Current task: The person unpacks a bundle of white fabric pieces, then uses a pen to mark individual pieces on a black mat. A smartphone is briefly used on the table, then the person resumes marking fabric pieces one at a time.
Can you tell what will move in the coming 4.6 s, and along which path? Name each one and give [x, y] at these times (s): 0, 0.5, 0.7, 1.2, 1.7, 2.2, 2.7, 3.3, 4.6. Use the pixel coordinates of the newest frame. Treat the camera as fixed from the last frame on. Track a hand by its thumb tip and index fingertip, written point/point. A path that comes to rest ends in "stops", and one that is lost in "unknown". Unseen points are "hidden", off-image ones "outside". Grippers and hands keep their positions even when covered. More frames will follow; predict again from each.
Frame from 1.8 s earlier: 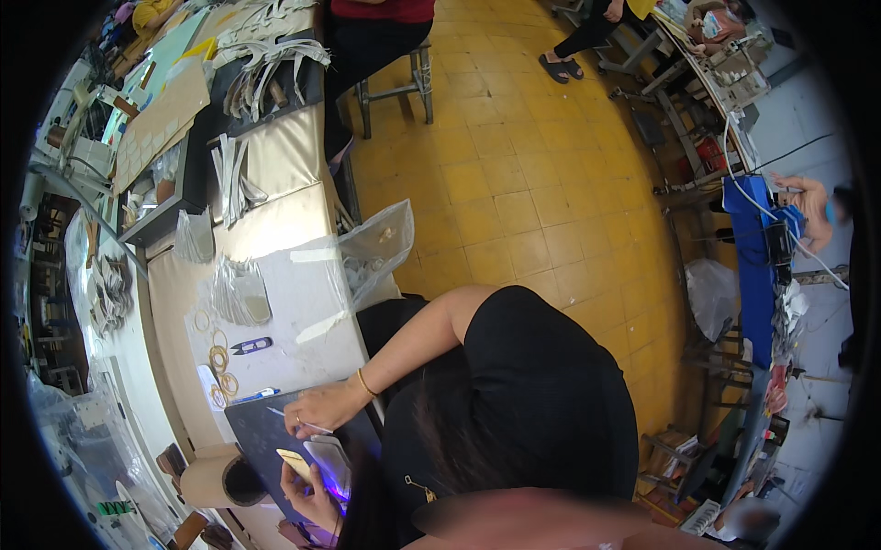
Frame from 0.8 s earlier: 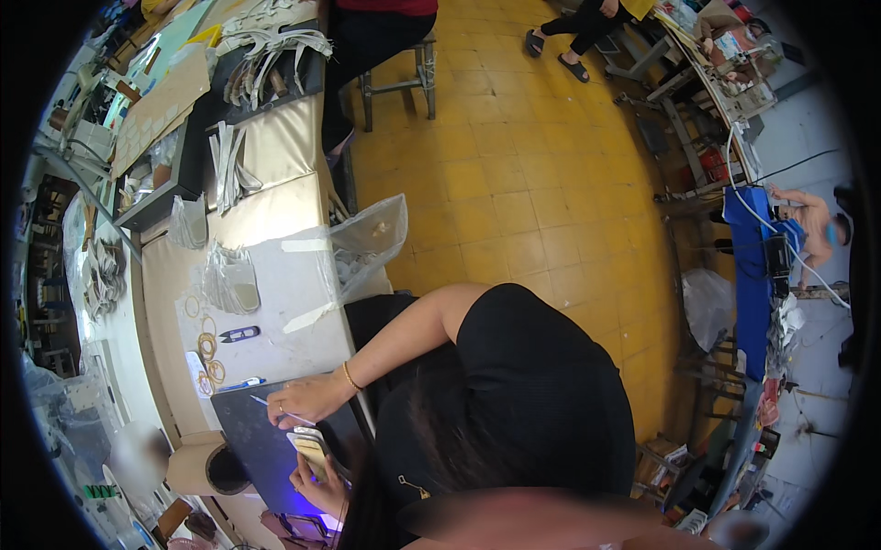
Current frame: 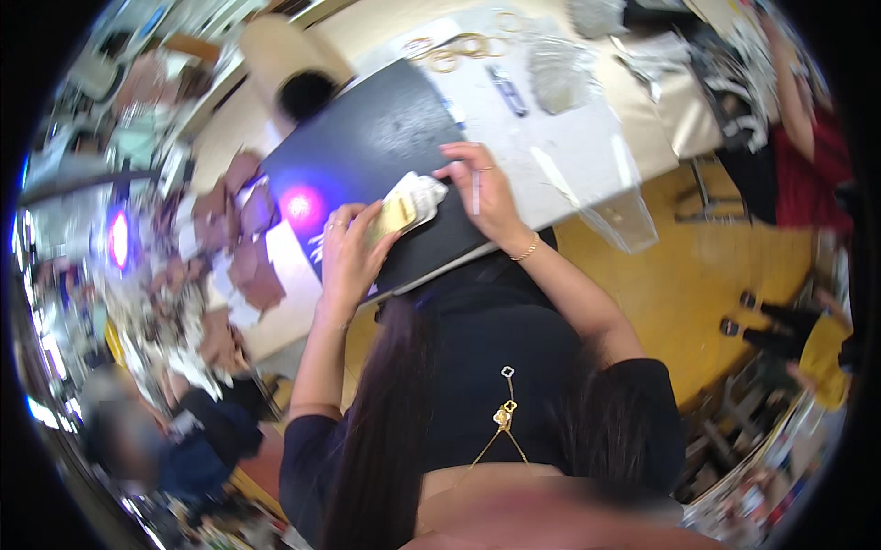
thin marking pen: [475, 191] [483, 195] [482, 196] [498, 185] [448, 182] [423, 185] [429, 193] [451, 152] [477, 157]
pale yellow template card: [394, 214] [409, 214] [411, 211] [413, 210] [415, 212] [417, 212] [410, 216] [419, 213] [409, 196]
stack of white fabric pieces: [410, 202] [397, 217] [394, 219] [395, 218] [387, 224] [383, 225] [381, 224] [388, 222] [396, 220]
left hand: [392, 237]/[373, 206] [407, 236]/[395, 210] [409, 237]/[399, 216] [411, 235]/[403, 218] [415, 234]/[408, 215] [417, 233]/[408, 215] [413, 234]/[407, 215] [417, 234]/[412, 216] [410, 221]/[403, 206]
right hand: [450, 167]/[443, 154] [456, 174]/[447, 162] [457, 174]/[449, 164] [466, 157]/[453, 140] [420, 203]/[430, 199] [407, 197]/[417, 190] [407, 212]/[417, 203] [414, 163]/[417, 160] [454, 155]/[444, 151]

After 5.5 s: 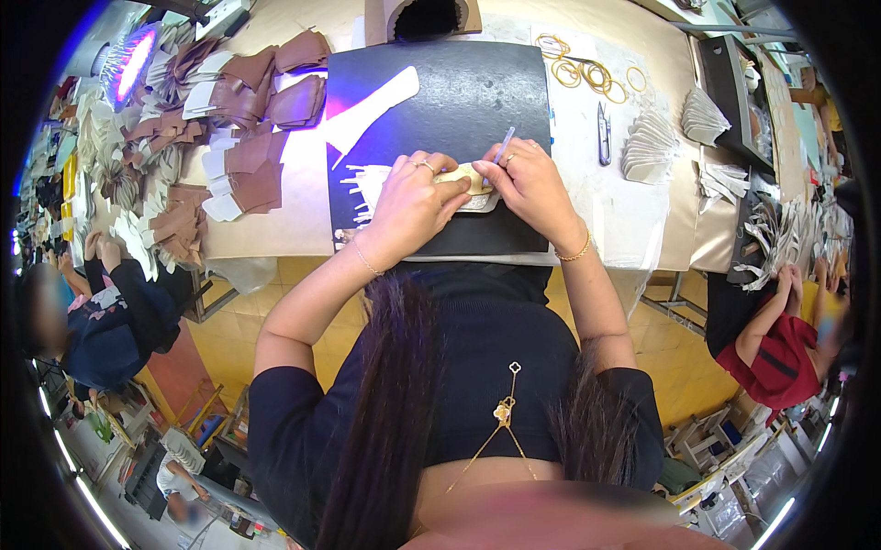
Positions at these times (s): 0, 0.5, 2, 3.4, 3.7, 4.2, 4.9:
thin marking pen: [502, 147] [506, 151] [551, 182] [495, 176] [488, 190] [555, 185] [548, 188]
pale yellow template card: [464, 179] [465, 179] [443, 178] [463, 192] [458, 184] [465, 181] [472, 186]
left hand: [464, 198]/[464, 186] [464, 199]/[462, 186] [429, 197]/[429, 177] [454, 206]/[454, 191] stops
right hand: [478, 164]/[490, 165] [484, 158]/[490, 163] [545, 175]/[528, 173] [470, 181]/[481, 180] [463, 191]/[475, 187] [529, 172]/[517, 171] [521, 168]/[511, 156]

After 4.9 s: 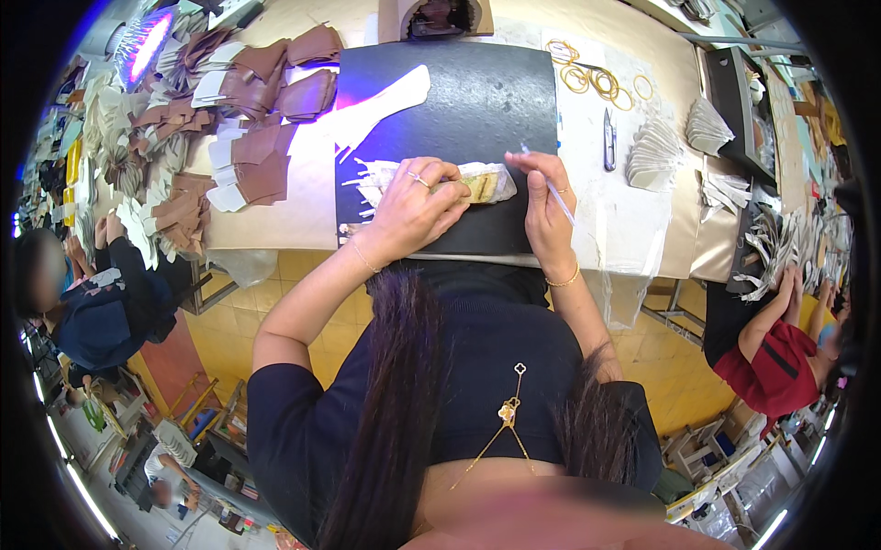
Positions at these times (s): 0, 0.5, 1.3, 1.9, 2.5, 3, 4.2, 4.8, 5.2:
thin marking pen: [553, 190] [461, 78] [464, 42] [448, 32] [483, 119] [482, 59] [496, 74] stops
pale yellow template card: [478, 187] [470, 184] [383, 203] [383, 203] [383, 203] [481, 187] [487, 185] stops
black smartphone: [439, 19] [439, 19] [439, 19] [440, 5] [450, 53] stops
left hand: [462, 203]/[461, 191] [475, 217]/[473, 180] [416, 6]/outside [414, 10]/outside [410, 25]/[396, 0] [482, 183]/[484, 167] [486, 194]/[485, 186] stops
right hand: [528, 169]/[518, 157] [460, 74]/[469, 55] [459, 38]/[464, 33] [445, 27]/[449, 28] [479, 102]/[470, 88] [481, 54]/[480, 47] [491, 60]/[485, 59] stops

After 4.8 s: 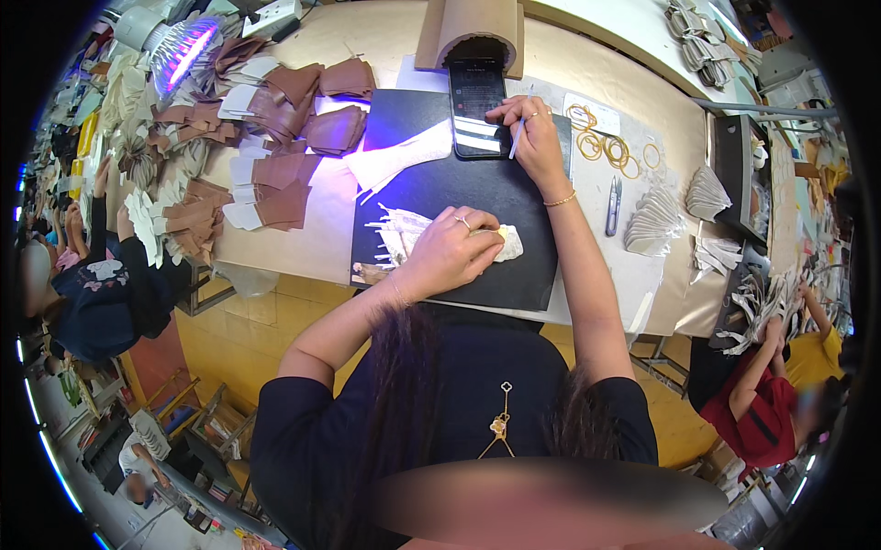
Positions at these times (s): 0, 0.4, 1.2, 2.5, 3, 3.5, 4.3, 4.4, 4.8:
thin marking pen: [516, 137] [515, 138] [522, 135] [521, 148] [524, 140] [522, 141] [525, 143] [525, 143] [501, 117]
right hand: [512, 119]/[507, 122] [511, 120]/[507, 122] [513, 121]/[520, 119] [514, 133]/[510, 128] [512, 136]/[504, 135] [512, 136]/[506, 137] [513, 135]/[504, 131] [513, 135]/[504, 131] [494, 119]/[487, 113]

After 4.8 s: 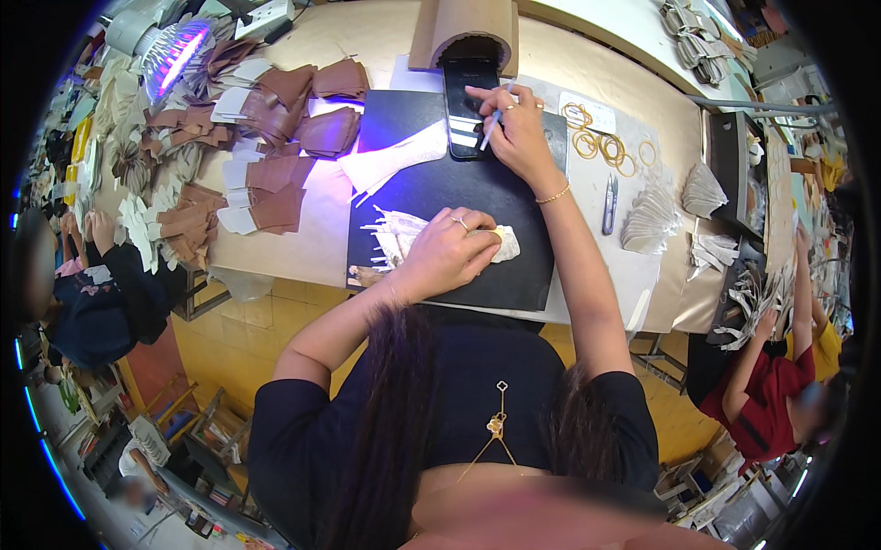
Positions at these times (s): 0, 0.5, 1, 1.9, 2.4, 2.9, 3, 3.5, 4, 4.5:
thin marking pen: [496, 117] [507, 132] [500, 125] [518, 143] [523, 147] [531, 150] [534, 152] [522, 145] [514, 135] [518, 143]
right hand: [488, 118]/[482, 112] [503, 120]/[501, 114] [500, 112]/[495, 110] [513, 131]/[507, 131] [512, 139]/[510, 142] [516, 137]/[513, 142] [517, 140]/[512, 145] [510, 140]/[510, 139] [501, 140]/[503, 137] [510, 131]/[510, 128]

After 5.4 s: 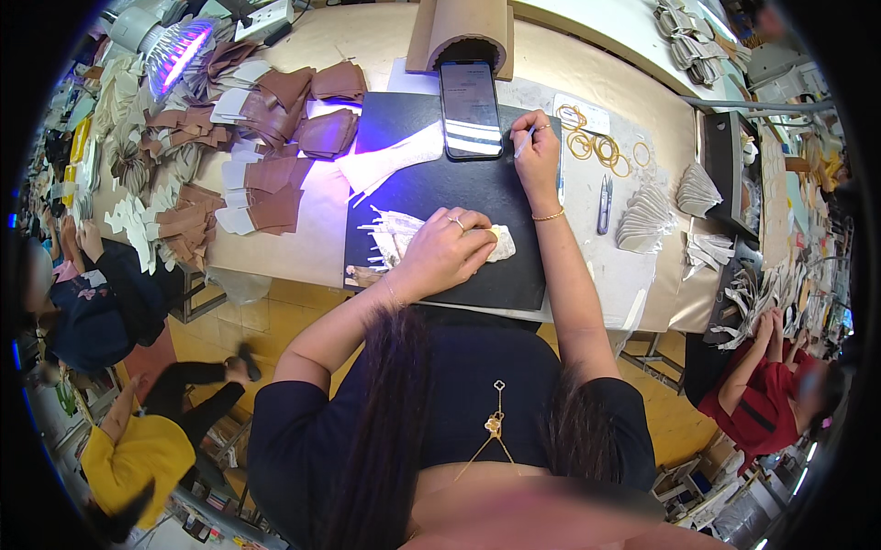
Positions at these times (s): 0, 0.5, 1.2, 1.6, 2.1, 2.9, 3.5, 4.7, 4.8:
thin marking pen: [524, 139] [524, 140] [525, 151] [503, 168] [509, 161] [495, 161] [506, 149] [525, 153] [524, 153]
right hand: [516, 130]/[514, 130] [514, 131]/[513, 130] [516, 134]/[513, 131] [494, 174]/[486, 163] [496, 167]/[492, 158] [488, 168]/[479, 153] [494, 157]/[495, 145] [491, 148]/[509, 146] [490, 145]/[507, 143]

